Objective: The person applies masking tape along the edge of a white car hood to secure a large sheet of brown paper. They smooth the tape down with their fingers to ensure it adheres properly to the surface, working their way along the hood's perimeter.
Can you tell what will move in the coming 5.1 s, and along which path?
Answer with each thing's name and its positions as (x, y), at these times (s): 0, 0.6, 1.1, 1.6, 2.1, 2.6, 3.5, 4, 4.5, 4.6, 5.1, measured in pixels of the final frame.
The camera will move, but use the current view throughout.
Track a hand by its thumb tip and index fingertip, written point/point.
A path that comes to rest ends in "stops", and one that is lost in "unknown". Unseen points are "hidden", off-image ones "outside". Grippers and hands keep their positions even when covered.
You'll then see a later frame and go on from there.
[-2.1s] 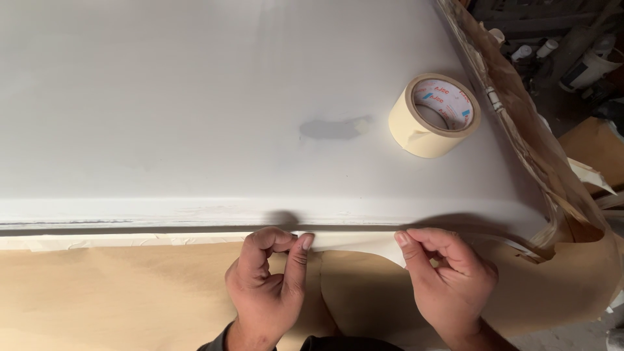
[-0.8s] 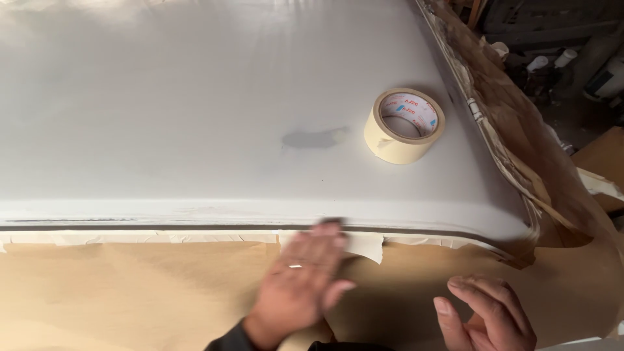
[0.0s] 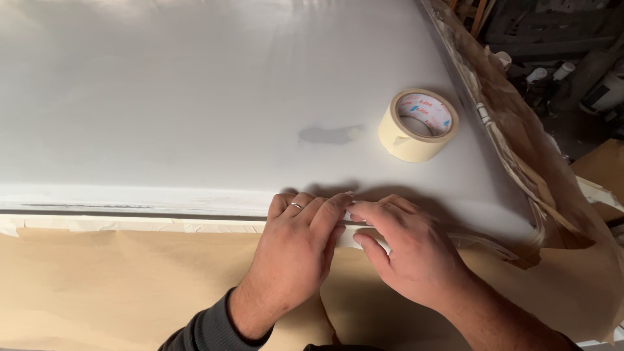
long strip of masking tape: (346, 237) (343, 236) (344, 233) (345, 232) (346, 235) (340, 238) (345, 241) (347, 242) (347, 264) (353, 262) (353, 277)
left hand: (336, 228)/(347, 195) (327, 237)/(348, 195) (329, 233)/(347, 197) (325, 234)/(341, 198) (322, 239)/(340, 198) (301, 239)/(322, 199) (325, 256)/(334, 223) (323, 266)/(328, 248) (285, 276)/(300, 274) (315, 272)/(326, 269) (341, 279)/(345, 262)
right hand: (359, 239)/(354, 209) (358, 234)/(350, 215) (358, 231)/(352, 215) (358, 229)/(350, 209) (362, 233)/(353, 205) (374, 234)/(368, 209) (358, 267)/(350, 226) (369, 264)/(373, 227) (367, 268)/(372, 250) (364, 266)/(367, 252) (386, 278)/(385, 274)

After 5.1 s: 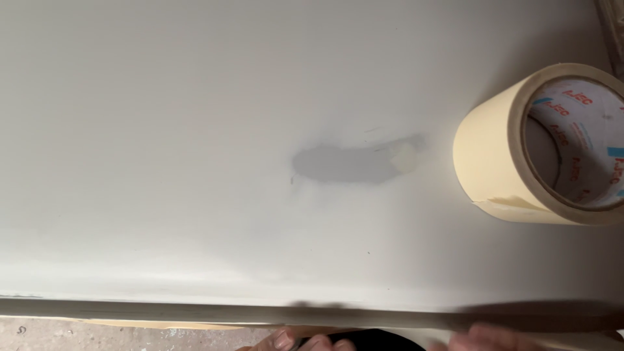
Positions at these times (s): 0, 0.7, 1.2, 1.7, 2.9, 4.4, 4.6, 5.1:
long strip of masking tape: (371, 325) (353, 333) (339, 334) (338, 308) (329, 331) (346, 303) (332, 290) (327, 264)
left hand: (354, 319)/(359, 315) (367, 319)/(384, 311) outside/(400, 330) outside/(369, 349) outside outside outside (342, 328)/(326, 306)
right hand: (422, 329)/(421, 320) outside/(428, 346) (445, 348)/(458, 350) (452, 339)/(479, 336) outside outside outside (347, 344)/(343, 317)

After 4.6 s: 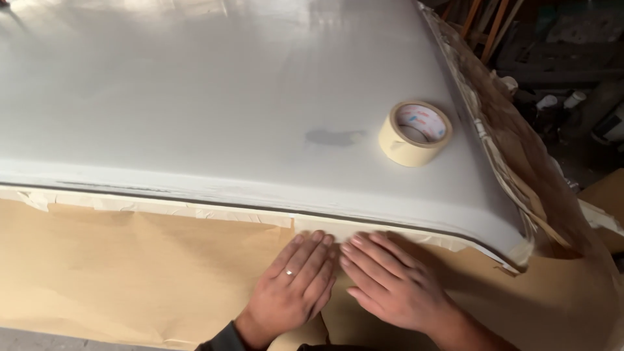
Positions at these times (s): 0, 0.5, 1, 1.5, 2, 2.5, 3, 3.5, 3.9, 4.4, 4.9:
roll of masking tape: (415, 134) (415, 134) (415, 134) (415, 134) (360, 259) (347, 309) (371, 276) (396, 141) (404, 140) stops
short piece of masking tape: hidden hidden hidden hidden hidden hidden (294, 321) (259, 242) (279, 238) (279, 225) (280, 221)
left hand: (330, 275)/(327, 251) (340, 257)/(334, 226) (319, 266)/(303, 228) (312, 268)/(297, 240) (346, 332)/(315, 267) (312, 301)/(307, 300) (287, 315)/(280, 319) (296, 251)/(263, 237) (289, 241)/(282, 231) (292, 226)/(264, 215) (293, 225)/(265, 219)
right hand: (355, 288)/(350, 259) (343, 272)/(342, 236) (373, 275)/(379, 241) (404, 243)/(403, 229) (372, 305)/(381, 284) (350, 342)/(360, 311) (355, 317)/(343, 296) (373, 169)/(369, 127) (315, 240)/(321, 240) (315, 223)/(323, 232) (315, 223)/(324, 231)

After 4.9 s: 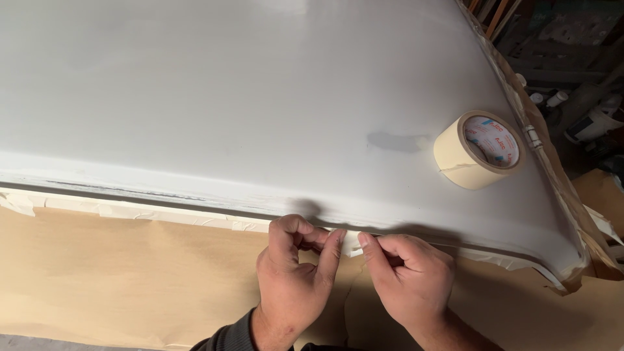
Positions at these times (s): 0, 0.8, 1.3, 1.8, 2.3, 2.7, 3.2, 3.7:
short piece of masking tape: (351, 243) (351, 241) (361, 238) (355, 238) (342, 229) (361, 231) (361, 231) hidden
left hand: (340, 237)/(309, 228) (339, 234)/(307, 230) (323, 232)/(292, 228) (334, 268)/(339, 240) (329, 272)/(330, 252) (316, 269)/(311, 256) (338, 276)/(338, 252) (354, 244)/(342, 224)
right hand: (364, 235)/(375, 245) (364, 234)/(375, 247) (385, 234)/(414, 262) (363, 281)/(358, 251) (332, 284)/(337, 250) (349, 292)/(349, 246) (381, 256)/(381, 243) (371, 247)/(375, 236)

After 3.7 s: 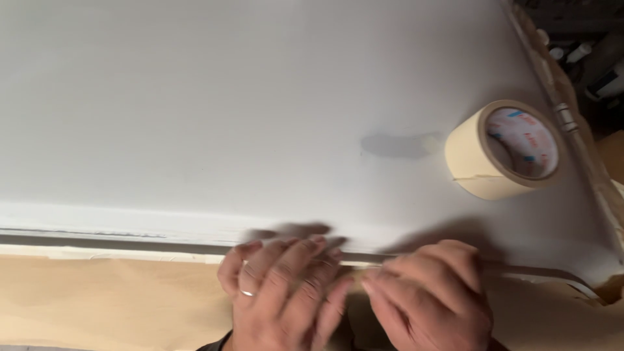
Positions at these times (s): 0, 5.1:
left hand: (346, 277)/(330, 254) (407, 323)/(395, 276)
right hand: (368, 277)/(370, 270) (490, 314)/(506, 301)

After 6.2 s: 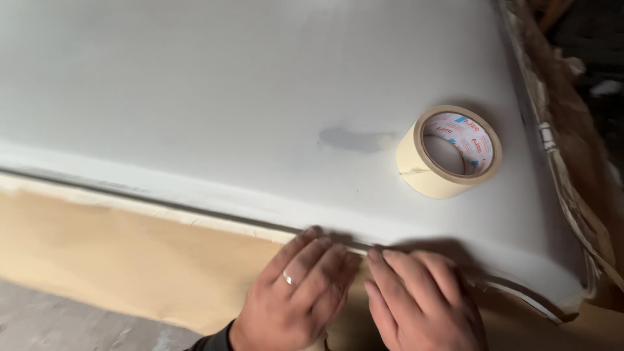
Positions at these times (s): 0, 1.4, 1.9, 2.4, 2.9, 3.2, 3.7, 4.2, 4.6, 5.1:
left hand: (343, 268)/(347, 258) (353, 293)/(350, 270) (356, 280)/(354, 260) (330, 284)/(332, 262) (318, 279)/(307, 275) (307, 286)/(295, 286) (293, 293)/(280, 296) (299, 286)/(291, 283) (301, 280)/(295, 276) (293, 271)/(286, 247)

